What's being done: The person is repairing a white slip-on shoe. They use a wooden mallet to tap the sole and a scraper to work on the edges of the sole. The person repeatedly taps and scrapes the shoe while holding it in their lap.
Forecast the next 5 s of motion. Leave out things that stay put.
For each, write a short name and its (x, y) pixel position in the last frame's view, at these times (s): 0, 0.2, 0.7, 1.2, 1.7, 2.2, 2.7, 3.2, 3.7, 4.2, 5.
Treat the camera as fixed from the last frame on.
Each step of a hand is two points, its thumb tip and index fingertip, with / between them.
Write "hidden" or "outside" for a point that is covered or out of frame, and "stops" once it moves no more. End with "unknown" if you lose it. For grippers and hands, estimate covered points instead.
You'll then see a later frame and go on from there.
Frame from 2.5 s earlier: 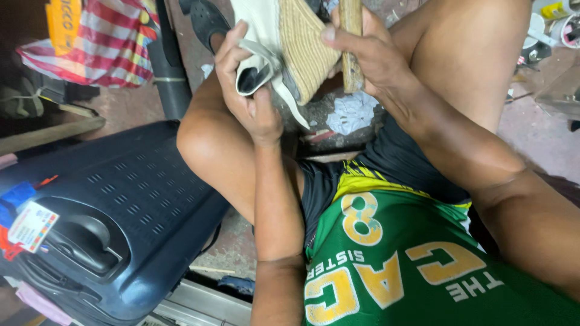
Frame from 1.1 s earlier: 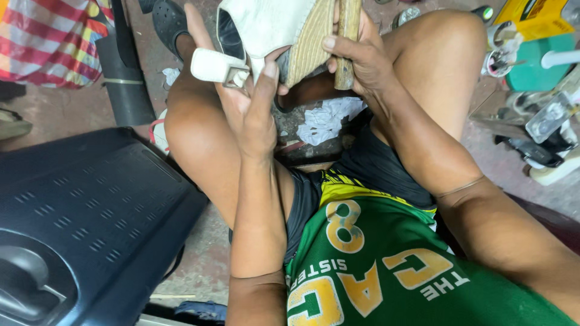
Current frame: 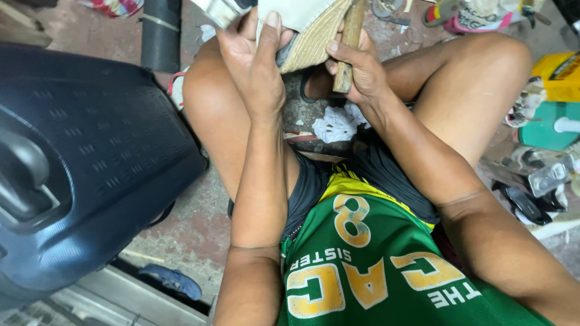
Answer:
white wedge sandal with woven sole: (295, 25) (300, 22) (319, 20) (322, 13) (331, 19) (332, 23) (334, 34) (335, 21) (334, 20) (366, 18) (423, 66)
wooden-handled hammer: (350, 41) (350, 42) (358, 38) (377, 31) (395, 21) (377, 22) (387, 37) (373, 24) (427, 33) (405, 45) hidden
left hand: (270, 19)/outside (282, 20)/(254, 1) (289, 28)/outside (305, 7)/outside (319, 11)/(306, 1) (326, 19)/(308, 8) (323, 23)/(306, 12) (325, 13)/(305, 2) (333, 16)/(302, 2) (371, 45)/(345, 16) (342, 10)/outside
right hand: (328, 43)/(326, 22) (334, 38)/(330, 24) (349, 27)/(340, 23) (357, 15)/(370, 6) (382, 19)/(391, 10) (365, 32)/(379, 13) (373, 42)/(383, 33) (370, 31)/(374, 17) (407, 14)/(412, 17) (429, 15)/(422, 11) (419, 24)/(387, 21)

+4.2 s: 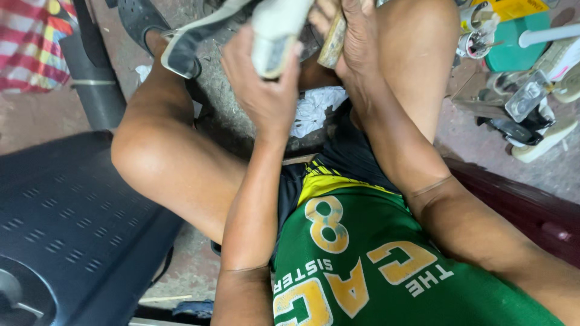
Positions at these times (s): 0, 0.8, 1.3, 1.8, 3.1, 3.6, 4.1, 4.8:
white wedge sandal with woven sole: (279, 27) (361, 50) (322, 72) (279, 56) (261, 36) (260, 31) (261, 33) (276, 26)
wooden-handled hammer: (335, 34) hidden hidden hidden (321, 55) (331, 46) (336, 43) (338, 35)
left hand: (296, 53)/(256, 34) (248, 32)/(246, 15) (222, 34)/(229, 11) (186, 25)/(193, 11) unknown
right hand: outside (343, 6)/(309, 14) (296, 29)/(272, 42) (283, 40)/(263, 44) (310, 22)/(310, 21) (326, 14)/(325, 13) (332, 9)/(330, 9) (334, 5)/(330, 4)

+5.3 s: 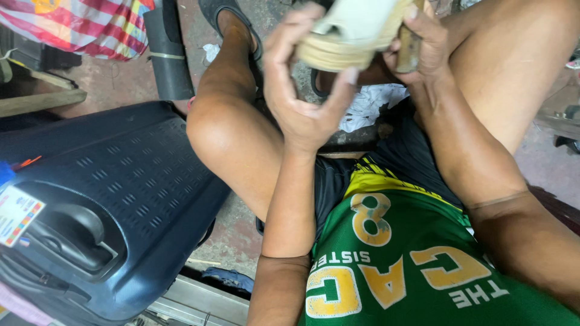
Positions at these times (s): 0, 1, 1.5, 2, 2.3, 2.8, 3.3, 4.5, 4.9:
white wedge sandal with woven sole: (352, 32) (322, 21) (344, 62) (337, 53) (343, 74) (330, 39) (330, 50) stops
wooden-handled hammer: (410, 41) (384, 29) (386, 35) (377, 28) (380, 31) (363, 28) (430, 44) (388, 30) (410, 32)
left hand: (349, 68)/(296, 27) (261, 27)/(289, 39) (295, 74)/(293, 42) (354, 64)/(314, 13) (357, 74)/(339, 44) (340, 33)/(308, 1) (336, 29)/(325, 7) (325, 23)/(314, 20) (328, 25)/(316, 43)
right hand: (405, 10)/(398, 1) (359, 31)/(375, 3) (362, 46)/(362, 14) (345, 33)/(347, 12) (352, 42)/(346, 24) (349, 0)/outside (390, 39)/(391, 17) (362, 38)/(367, 25) (373, 26)/(373, 27)

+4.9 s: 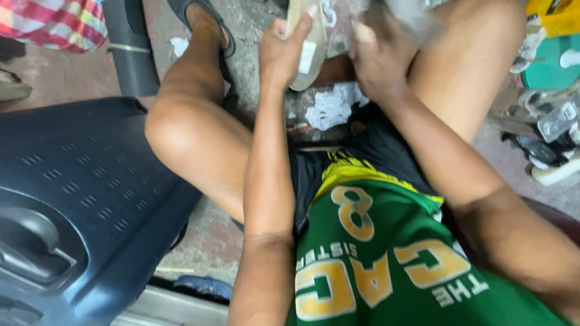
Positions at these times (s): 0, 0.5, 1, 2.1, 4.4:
white wedge sandal with woven sole: (308, 41) (305, 31) (298, 50) (359, 75) hidden
wooden-handled hammer: (390, 20) (369, 12) (434, 25) (446, 55) hidden
left hand: (310, 16)/(298, 35) (310, 28)/(294, 33) (254, 47)/(315, 44) (331, 109)/(317, 49) (279, 2)/(275, 3)
right hand: (355, 12)/(354, 15) (361, 16)/(354, 18) (408, 2)/(414, 12) (409, 88)/(412, 48) (401, 9)/(406, 26)

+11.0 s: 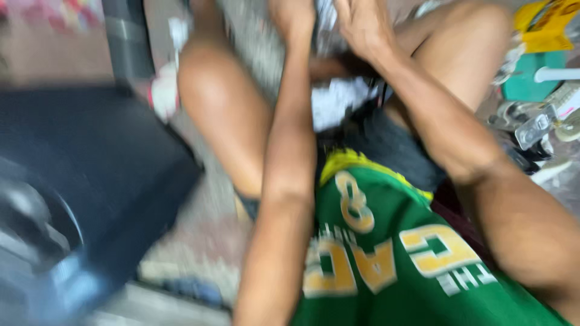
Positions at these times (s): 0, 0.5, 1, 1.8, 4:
white wedge sandal with woven sole: hidden outside outside (300, 11) (299, 31)
left hand: outside outside outside (319, 30)/(340, 33) outside
right hand: outside/(346, 7) (503, 66)/(497, 72) (438, 90)/(440, 85) (343, 82)/(376, 13) outside

